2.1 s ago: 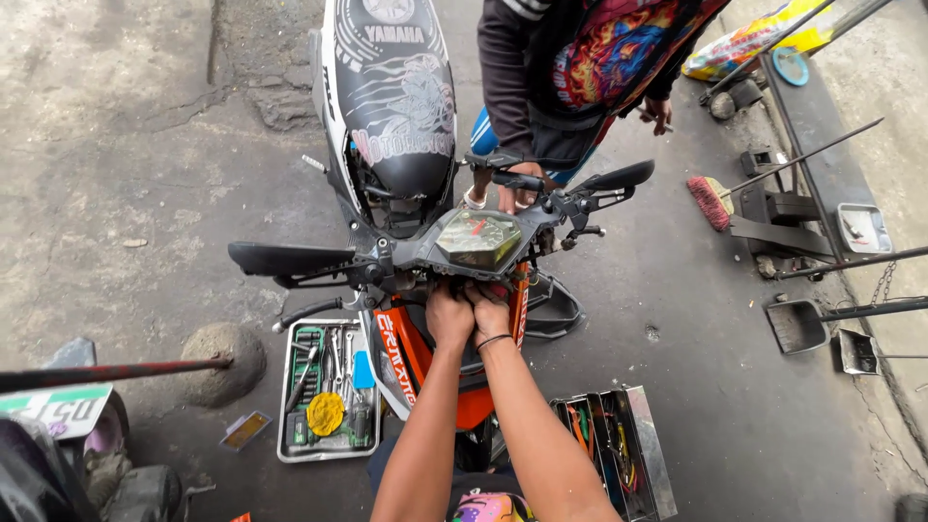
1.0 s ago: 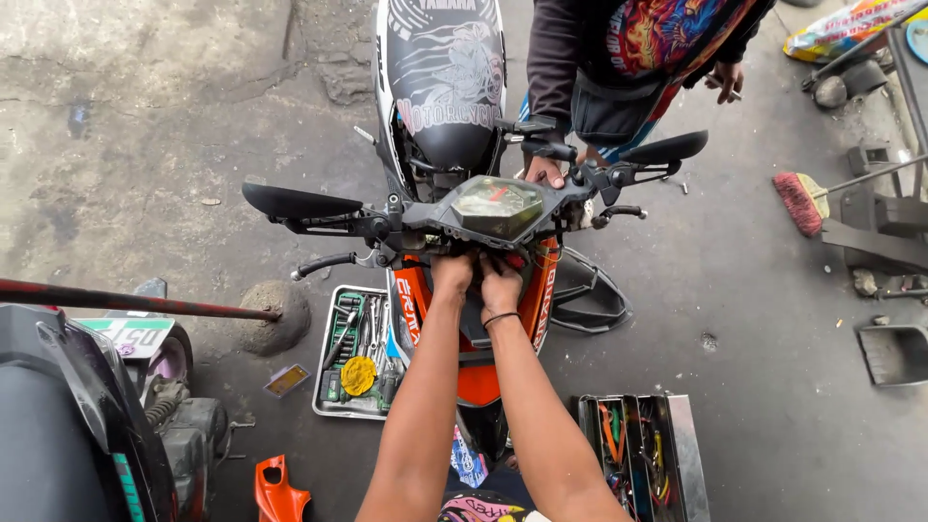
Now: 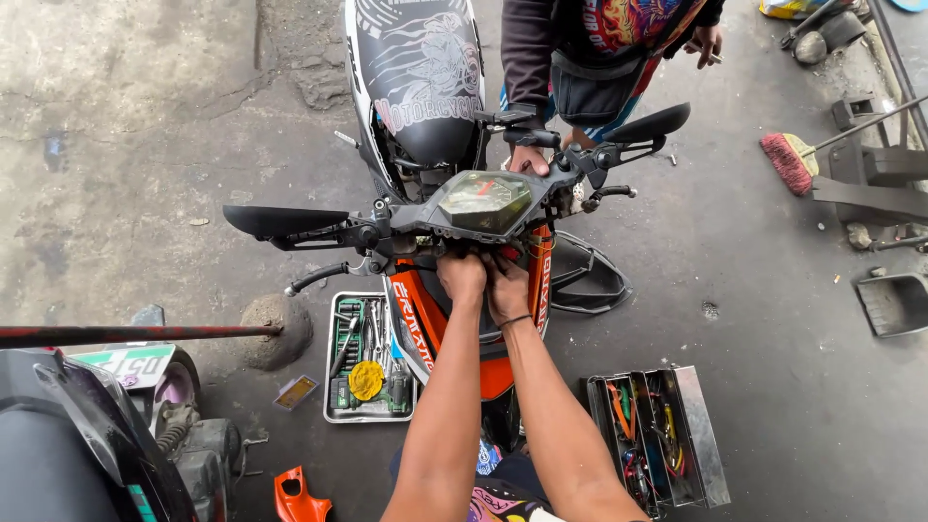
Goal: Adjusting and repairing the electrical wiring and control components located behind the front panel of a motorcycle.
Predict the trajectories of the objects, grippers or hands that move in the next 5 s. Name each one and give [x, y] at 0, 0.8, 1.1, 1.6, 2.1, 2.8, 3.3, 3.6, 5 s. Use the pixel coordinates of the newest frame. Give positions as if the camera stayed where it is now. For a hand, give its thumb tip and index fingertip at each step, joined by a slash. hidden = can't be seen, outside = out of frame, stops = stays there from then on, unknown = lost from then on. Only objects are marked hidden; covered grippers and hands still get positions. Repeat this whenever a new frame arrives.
left hand: [467, 253]/[466, 256] [453, 228]/[455, 243] [460, 231]/[452, 238] [447, 257]/[454, 267] [455, 277]/[459, 282] [456, 261]/[453, 258] [454, 251]/[449, 258] [459, 252]/[452, 258] unknown
right hand: [481, 250]/[481, 246] [536, 399]/[528, 397] [561, 406]/[551, 399] [505, 316]/[492, 320] [454, 258]/[453, 268] [465, 264]/[458, 275] [462, 262]/[459, 269] [464, 260]/[463, 265] [551, 452]/[552, 445]

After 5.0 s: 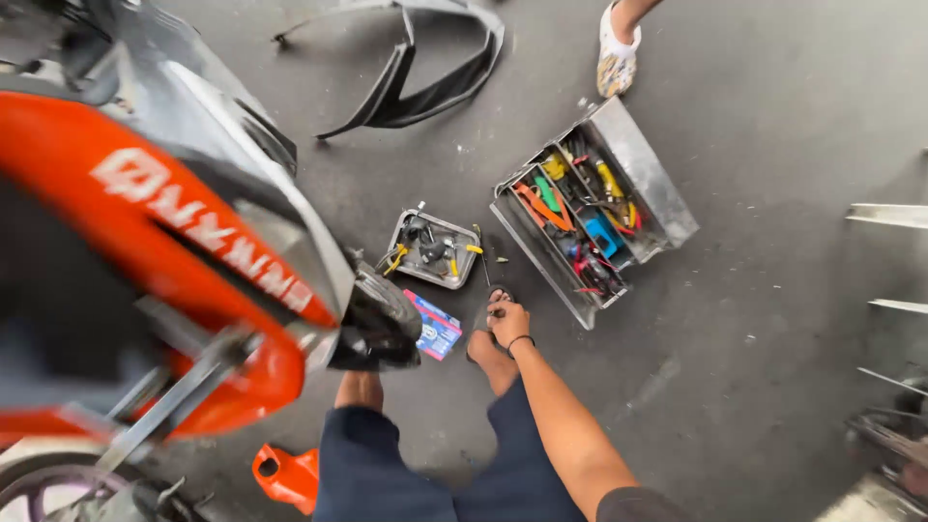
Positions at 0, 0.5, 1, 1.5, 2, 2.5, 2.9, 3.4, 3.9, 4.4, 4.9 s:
yellow-handled pliers: [451, 258] [451, 258] [469, 261] [361, 360] outside outside outside outside outside outside outside
right hand: [488, 323]/[487, 314] [455, 255]/[458, 247] [471, 260]/[475, 266] [403, 333]/[381, 325] outside outside/[22, 436] outside/[16, 484] outside outside outside/[4, 417] outside/[25, 412]

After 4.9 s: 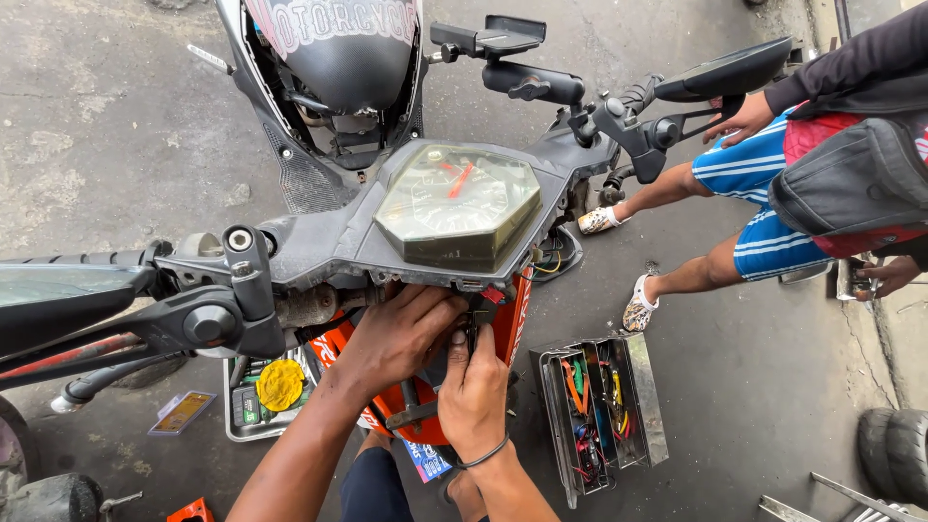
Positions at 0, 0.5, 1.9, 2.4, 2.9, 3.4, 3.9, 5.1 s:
yellow-handled pliers: [470, 331] [492, 375] [476, 328] [476, 337] [570, 484] [491, 397] [440, 318] [439, 316]
thin motorcycle electrical wires: [465, 312] [462, 318] [474, 313] [472, 319] [443, 302] [443, 302] [397, 313] [397, 315]
left hand: [450, 318]/[458, 306] [474, 318]/[463, 297] [447, 323]/[460, 311] [460, 325]/[460, 309] [462, 338]/[470, 327] [394, 337]/[397, 328] [380, 317]/[367, 310] [379, 319]/[392, 331]
right hand: [460, 335]/[457, 334] [472, 363]/[474, 353] [465, 340]/[465, 343] [471, 336]/[458, 330] [562, 466]/[557, 465] [465, 395]/[460, 400] [402, 304]/[415, 318] [397, 306]/[405, 316]

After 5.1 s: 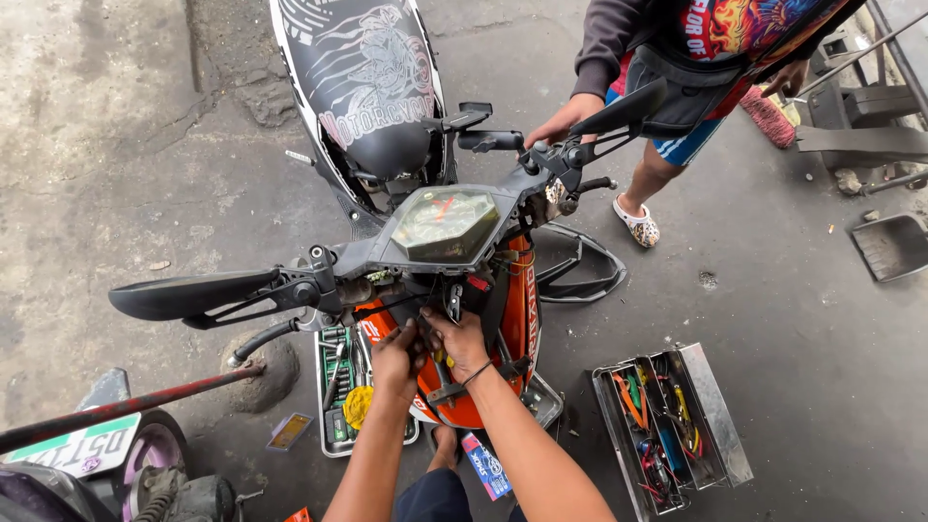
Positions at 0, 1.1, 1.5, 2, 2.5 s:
yellow-handled pliers: [452, 316] [470, 312] [470, 313] [470, 315] [478, 315]
thin motorcycle electrical wires: [419, 315] [439, 313] [439, 318] stops
left hand: [410, 322]/[420, 331] [438, 325]/[447, 327] [444, 335]/[433, 328] [443, 337]/[433, 331] [435, 344]/[439, 360]
right hand: [421, 310]/[428, 318] [439, 310]/[447, 315] [439, 308]/[450, 315] [438, 309]/[446, 314] [457, 321]/[458, 315]

